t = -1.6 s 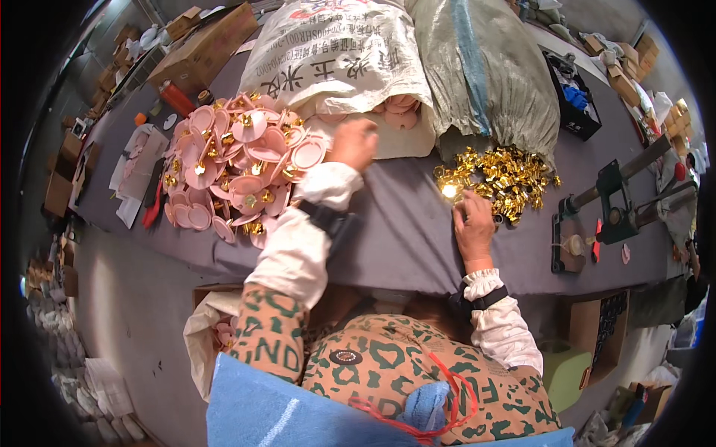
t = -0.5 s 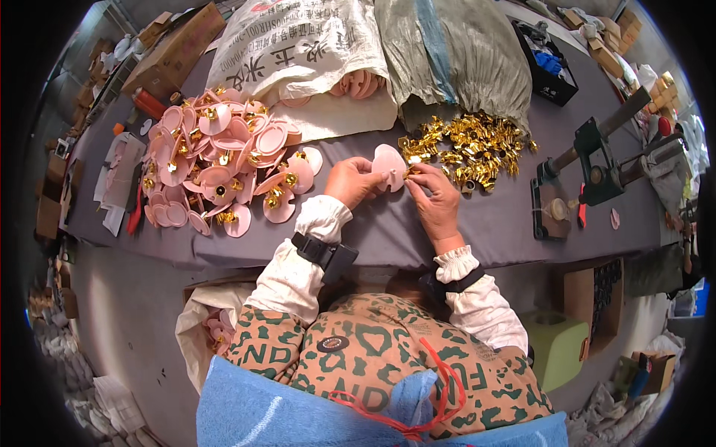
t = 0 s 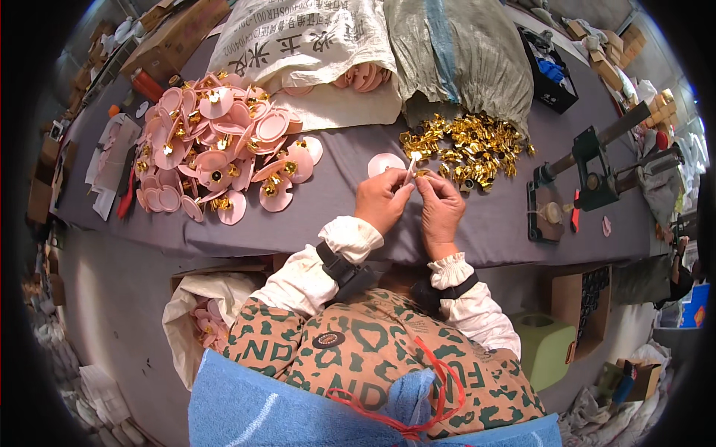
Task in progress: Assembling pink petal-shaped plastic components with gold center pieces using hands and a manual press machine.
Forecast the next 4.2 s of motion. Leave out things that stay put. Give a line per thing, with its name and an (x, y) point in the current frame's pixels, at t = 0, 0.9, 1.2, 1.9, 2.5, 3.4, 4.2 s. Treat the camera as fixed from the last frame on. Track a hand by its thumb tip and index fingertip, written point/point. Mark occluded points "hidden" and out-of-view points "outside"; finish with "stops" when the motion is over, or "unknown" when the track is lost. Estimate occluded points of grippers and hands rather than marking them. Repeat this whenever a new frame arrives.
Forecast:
pink plastic disc: (385, 168) (385, 168) (385, 168) (390, 176) (399, 171) (313, 118) hidden
gold center piece: hidden (418, 154) (431, 170) (420, 174) (413, 177) (335, 127) hidden
left hand: (410, 187)/(408, 178) (214, 94)/(203, 80) (381, 153)/(376, 134) (389, 182)/(384, 162) (401, 185)/(399, 175) (322, 135)/(330, 117) (381, 86)/(369, 75)
right hand: (419, 181)/(422, 177) (419, 163)/(419, 148) (427, 175)/(434, 167) (422, 182)/(427, 170) (416, 185)/(419, 176) (409, 160)/(414, 149) (411, 169)/(415, 159)

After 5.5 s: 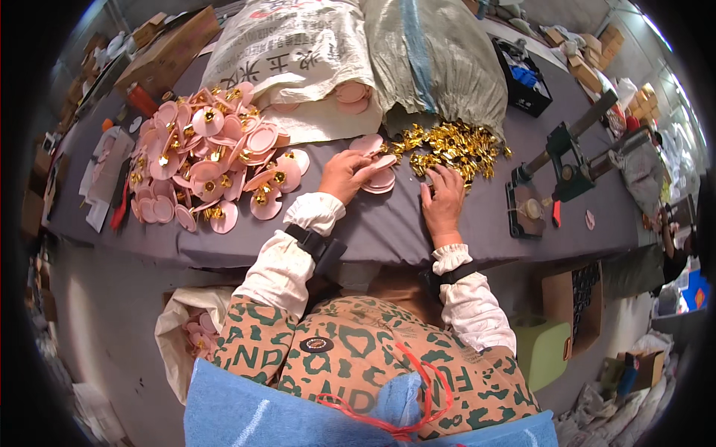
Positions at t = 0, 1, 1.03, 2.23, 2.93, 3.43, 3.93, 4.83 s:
pink plastic disc: (366, 146) (366, 146) (366, 146) (366, 146) (372, 153) (387, 159) (387, 173) hidden
gold center piece: hidden hidden hidden (424, 153) (419, 181) (394, 170) (397, 176) hidden
left hand: (372, 168)/(369, 162) (383, 184)/(380, 178) (383, 184)/(380, 178) (349, 165)/(350, 146) (364, 161)/(374, 137) (385, 168)/(383, 165) (391, 192)/(388, 179) (392, 159)/(382, 146)
right hand: (424, 184)/(428, 173) (397, 187)/(397, 173) (397, 187)/(397, 174) (423, 160)/(426, 152) (421, 187)/(423, 177) (400, 182)/(403, 168) (404, 184)/(408, 171) (434, 191)/(433, 187)

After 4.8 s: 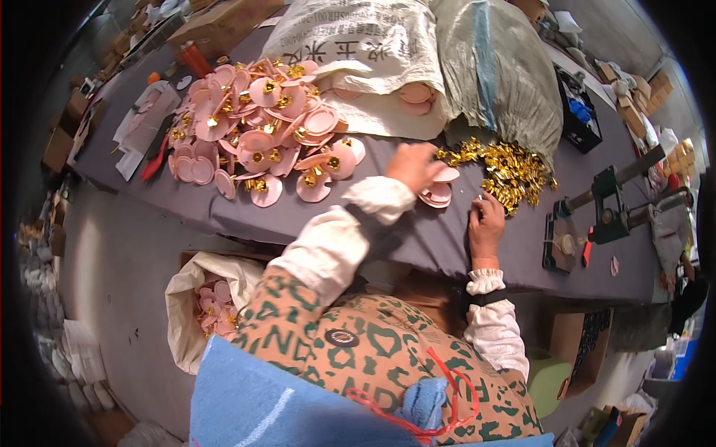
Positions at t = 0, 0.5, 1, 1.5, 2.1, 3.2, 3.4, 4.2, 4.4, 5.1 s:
pink plastic disc: hidden hidden hidden (404, 168) (424, 179) (336, 105) hidden hidden hidden hidden
pink plastic disc: hidden (444, 180) (454, 180) (451, 188) (451, 188) (451, 188) (451, 188) (452, 184) (456, 190) (435, 190)
gold center piece: (479, 199) (490, 201) (474, 198) (474, 201) (443, 192) (352, 121) hidden hidden hidden hidden
gold center piece: hidden hidden hidden hidden hidden (480, 216) (473, 218) (490, 209) (485, 201) (440, 197)
left hand: (443, 167)/(434, 151) (440, 169)/(426, 155) (438, 180)/(439, 156) (397, 163)/(392, 144) (419, 180)/(422, 181) (340, 127)/(343, 113) (265, 79)/(249, 64) (453, 200)/(449, 174) (456, 197)/(451, 175) (428, 204)/(443, 184)
right hand: (475, 205)/(476, 202) (490, 202)/(493, 190) (473, 204)/(480, 195) (471, 209)/(479, 199) (445, 200)/(452, 189) (473, 206)/(481, 192) (471, 220)/(477, 206) (482, 216)/(487, 211) (478, 208)/(484, 202) (442, 202)/(442, 196)

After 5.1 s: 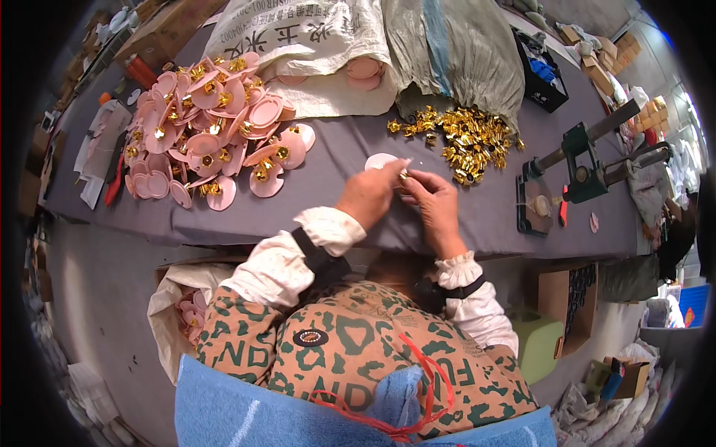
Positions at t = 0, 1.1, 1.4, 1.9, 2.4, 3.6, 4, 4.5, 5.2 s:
pink plastic disc: (397, 168) (222, 95) (222, 95) (222, 95) hidden hidden hidden hidden hidden
pink plastic disc: (380, 164) (389, 168) (397, 169) (398, 170) (358, 152) hidden hidden hidden hidden
pink plastic disc: (393, 178) (393, 178) (393, 178) (393, 178) (393, 178) (386, 161) (395, 170) (399, 178) (225, 68)
gold center piece: (404, 174) (223, 95) (223, 95) (223, 95) hidden hidden hidden hidden hidden
gold center piece: hidden (438, 171) (412, 178) (406, 179) (369, 163) hidden hidden hidden hidden
gold center piece: hidden hidden hidden hidden hidden (439, 153) (415, 173) (414, 179) (328, 157)
left hand: (392, 183)/(405, 161) (391, 174)/(379, 148) (402, 178)/(395, 160) (397, 182)/(402, 160) (359, 155)/(367, 140) (376, 173)/(371, 153) (395, 172)/(403, 176) (396, 179)/(402, 186) (223, 74)/(230, 75)
right hand: (407, 179)/(407, 173) (438, 179)/(444, 169) (414, 187)/(419, 173) (410, 189)/(415, 177) (405, 179)/(404, 172) (437, 157)/(438, 145) (414, 184)/(417, 164) (413, 188)/(415, 172) (422, 178)/(421, 168)

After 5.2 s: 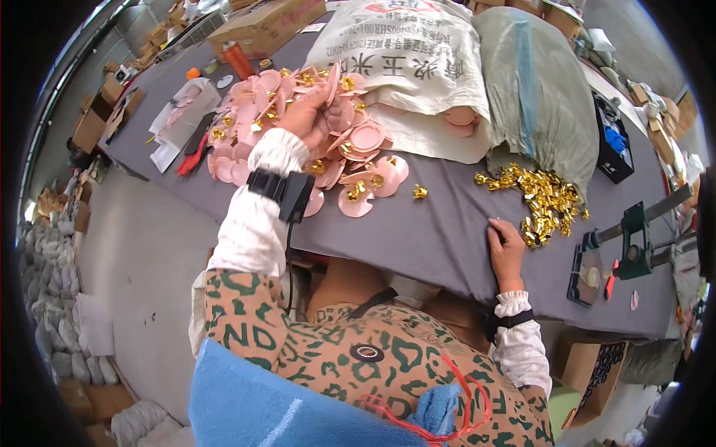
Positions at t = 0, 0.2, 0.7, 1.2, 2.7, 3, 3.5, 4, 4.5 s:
pink plastic disc: (332, 85) (340, 121) (375, 200) (405, 214) (342, 108) stops
gold center piece: (420, 192) (420, 192) (422, 199) (416, 219) (347, 109) stops
left hand: (327, 89)/(334, 92) (338, 125)/(343, 125) (380, 211)/(396, 193) (414, 217)/(423, 207) (401, 134)/(402, 125) (451, 126)/(449, 108) (432, 128)/(435, 116) (461, 205)/(467, 194) (380, 142)/(382, 135)
right hand: (490, 226)/(491, 216) (483, 224)/(482, 215) (422, 205)/(424, 196) (426, 231)/(431, 215) (520, 256)/(521, 251) (512, 257)/(513, 252) (510, 260)/(512, 255) (509, 260)/(511, 255) (502, 257)/(503, 252)

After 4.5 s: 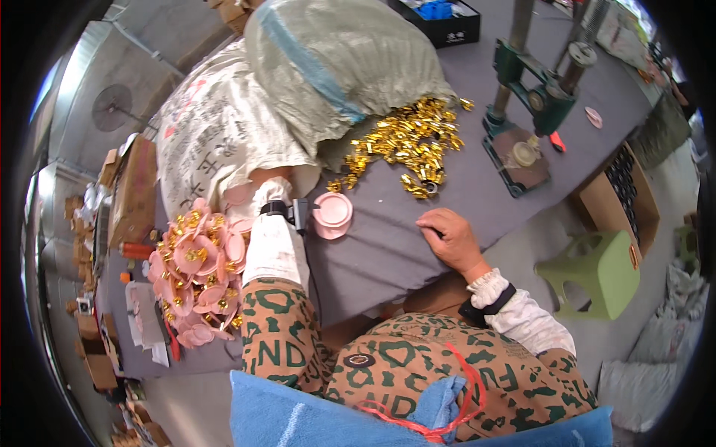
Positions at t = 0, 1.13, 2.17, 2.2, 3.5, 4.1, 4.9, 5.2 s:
pink plastic disc: hidden (356, 208) (340, 277) (343, 280) (207, 235) (207, 235) hidden hidden
pink plastic disc: hidden hidden (327, 222) (327, 222) (343, 209) (355, 243) (208, 231) (208, 231)
gold center piece: hidden (430, 190) (372, 258) (374, 260) (208, 235) (208, 235) hidden hidden
gold center piece: hidden hidden hidden hidden (412, 193) (381, 217) (210, 231) (210, 231)
gold center piece: hidden hidden hidden hidden hidden hidden (431, 170) (403, 200)
left hand: (286, 200)/(283, 193) (351, 214)/(343, 213) (367, 271)/(366, 267) (369, 272)/(368, 268) (348, 209)/(351, 203) (371, 236)/(368, 225) (372, 214)/(370, 200) (358, 212)/(360, 202)
right hand: (427, 228)/(425, 223) (436, 196)/(437, 185) (376, 266)/(373, 252) (377, 267)/(374, 252) (418, 198)/(417, 185) (380, 229)/(377, 214) (432, 176)/(429, 164) (407, 206)/(405, 194)

